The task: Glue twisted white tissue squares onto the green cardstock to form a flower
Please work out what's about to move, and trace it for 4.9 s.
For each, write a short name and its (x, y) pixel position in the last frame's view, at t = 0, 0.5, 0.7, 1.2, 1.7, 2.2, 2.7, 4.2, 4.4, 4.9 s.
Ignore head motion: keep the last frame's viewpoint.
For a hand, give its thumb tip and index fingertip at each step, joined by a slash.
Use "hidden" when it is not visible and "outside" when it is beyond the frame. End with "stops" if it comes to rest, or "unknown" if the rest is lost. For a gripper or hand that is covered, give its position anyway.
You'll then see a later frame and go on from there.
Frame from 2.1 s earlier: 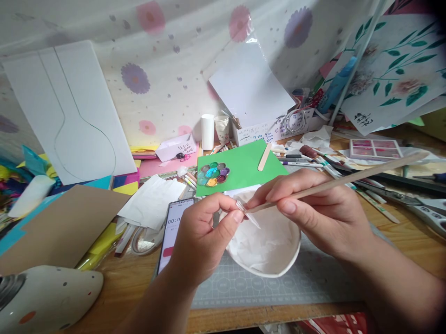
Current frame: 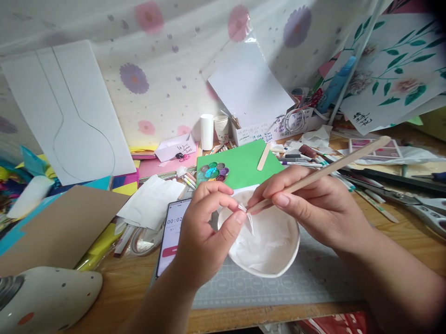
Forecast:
long wooden stick: (318, 175) (320, 183) (324, 184) (324, 186) (327, 184) (329, 183) (328, 178) (321, 179) (325, 181) (330, 173)
right hand: (269, 201)/(262, 209) (264, 211)/(256, 213) (266, 212)/(257, 216) (265, 213)/(255, 216) (266, 212)/(256, 215) (269, 209)/(259, 209) (271, 205)/(265, 208) (273, 206)/(264, 207) (271, 208)/(262, 209) (273, 198)/(268, 204)

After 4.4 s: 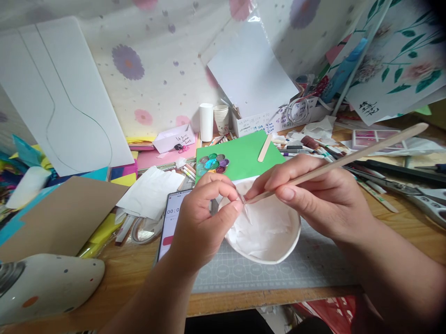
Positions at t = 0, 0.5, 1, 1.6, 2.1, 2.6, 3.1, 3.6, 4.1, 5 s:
long wooden stick: (334, 165) (339, 156) (364, 128) (348, 147) (336, 160) (329, 151) (331, 144) (327, 155) (328, 146) (343, 165)
white tissue squares: (244, 206) (245, 202) (254, 181) (243, 194) (235, 188) (238, 185) (243, 185) (241, 191) (243, 206) (241, 205)
left hand: (235, 201)/(239, 211) (230, 200)/(234, 207) (227, 199)/(230, 205) (245, 201)/(239, 208) (237, 195)/(231, 203) (234, 196)/(228, 196) (229, 199)/(237, 188) (235, 194)/(236, 198) (226, 196)/(243, 201) (230, 204)/(242, 207)
right hand: (274, 195)/(265, 196) (276, 184)/(271, 190) (310, 147)/(305, 147) (293, 173)/(287, 172) (279, 188)/(270, 189) (280, 174)/(272, 179) (287, 168)/(279, 167) (282, 181)/(272, 182) (293, 163)/(286, 160) (280, 197)/(275, 200)

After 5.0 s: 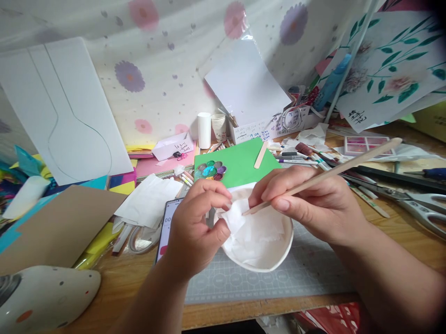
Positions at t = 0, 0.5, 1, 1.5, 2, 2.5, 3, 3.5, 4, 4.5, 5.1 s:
long wooden stick: (322, 177) (316, 166) (304, 160) (298, 166) (331, 177) (335, 187) (334, 186) (335, 185) (325, 179) (331, 183) (333, 189)
white tissue squares: (235, 213) (243, 205) (250, 204) (241, 203) (227, 213) (230, 218) (231, 219) (228, 209) (236, 211) stops
left hand: (225, 212)/(236, 215) (227, 216)/(226, 221) (267, 314)/(275, 333) (241, 215)/(231, 189) (231, 213)/(229, 213) (235, 215)/(232, 216) (236, 215)/(232, 217) (238, 214)/(235, 216) (234, 210)/(246, 208) (232, 204)/(232, 206) (244, 222)/(232, 225)
right hand: (269, 207)/(264, 209) (281, 190)/(273, 190) (279, 181)/(276, 185) (268, 186)/(263, 186) (283, 202)/(278, 193) (280, 213)/(274, 202) (282, 211)/(276, 200) (277, 210)/(271, 202) (269, 204)/(262, 204) (264, 208)/(260, 207) (262, 212)/(260, 214)

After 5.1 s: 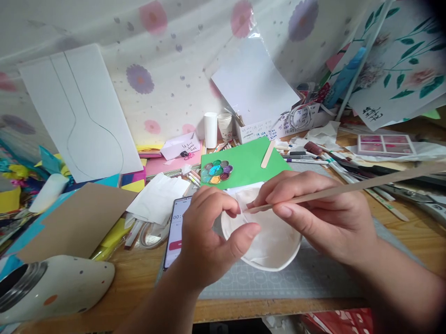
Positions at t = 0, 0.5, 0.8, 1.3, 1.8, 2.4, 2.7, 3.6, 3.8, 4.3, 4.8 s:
long wooden stick: (345, 188) (339, 178) (338, 175) (334, 177) (321, 172) (316, 168) (320, 165) (327, 154) (321, 154) (315, 160) (330, 167)
white tissue squares: (244, 208) (241, 205) (241, 203) (242, 199) (244, 204) (248, 207) (245, 207) hidden hidden hidden hidden
white tissue squares: hidden hidden hidden hidden hidden hidden hidden hidden hidden (246, 205) (236, 201)
left hand: (252, 220)/(240, 224) (233, 207)/(235, 220) (233, 205)/(228, 219) (235, 204)/(231, 217) (242, 211)/(239, 222) (237, 215)/(235, 224) (233, 211)/(232, 220) (270, 292)/(274, 306) (223, 218)/(239, 210) (245, 206)/(247, 214) (230, 188)/(235, 187)
right hand: (270, 211)/(269, 213) (272, 201)/(271, 204) (277, 199)/(276, 199) (271, 201)/(270, 204) (279, 196)/(275, 193) (283, 193)/(282, 193) (289, 188)/(284, 188) (297, 176)/(290, 175) (290, 173)/(285, 173) (287, 178)/(283, 179) (288, 190)/(283, 183)

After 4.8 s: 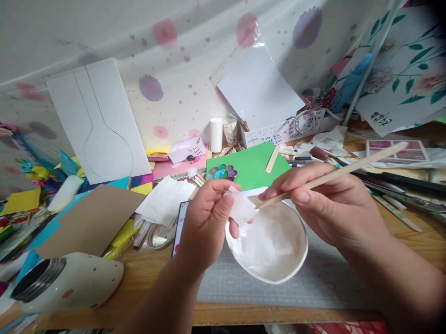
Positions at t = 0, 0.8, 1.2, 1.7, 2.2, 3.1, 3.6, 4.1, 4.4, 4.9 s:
long wooden stick: (331, 176) (337, 181) (343, 187) (342, 210) (336, 177) (346, 178) (344, 180) (346, 181) (344, 182) (338, 181)
white tissue squares: (241, 206) (250, 223) (255, 216) (250, 211) (253, 211) (251, 208) (250, 210) (250, 214) (250, 215) (249, 221)
left hand: (235, 193)/(240, 192) (254, 215)/(246, 212) (256, 216)/(240, 201) (256, 221)/(250, 223) (245, 211)/(242, 223) (245, 212)/(246, 213) (246, 212)/(246, 213) (248, 215)/(251, 218) (247, 216)/(251, 218) (256, 224)/(251, 218)
right hand: (291, 197)/(286, 190) (289, 205)/(286, 200) (279, 211)/(276, 211) (276, 220)/(271, 226) (287, 198)/(285, 196) (296, 201)/(294, 194) (296, 205)/(294, 201) (289, 208)/(288, 205) (287, 207)/(286, 205) (283, 207)/(282, 206)

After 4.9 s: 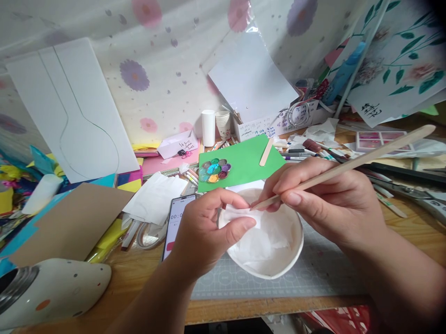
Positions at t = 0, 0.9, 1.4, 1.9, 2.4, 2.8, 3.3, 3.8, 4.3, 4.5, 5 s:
long wooden stick: (341, 169) (341, 181) (334, 198) (339, 198) (334, 160) (315, 153) (333, 158) (334, 157) (330, 154) (321, 159) (322, 152)
white tissue squares: (243, 216) (240, 212) (236, 217) (239, 212) (243, 207) (239, 205) (238, 209) (242, 201) (240, 203) (242, 209) (244, 210)
left hand: (250, 218)/(246, 213) (244, 213)/(249, 219) (251, 216)/(251, 222) (249, 220)/(248, 207) (249, 218)/(249, 194) (239, 211)/(242, 211) (234, 203)/(237, 210) (242, 206)/(232, 188) (232, 203)/(229, 193) (235, 206)/(235, 197) (240, 210)/(242, 200)
right hand: (280, 200)/(279, 199) (276, 206)/(273, 209) (268, 223)/(263, 224) (264, 217)/(258, 222) (273, 186)/(273, 189) (274, 179)/(278, 183) (278, 189)/(277, 194) (274, 181)/(275, 185) (279, 178)/(280, 177) (278, 183)/(276, 182) (273, 177)/(276, 180)

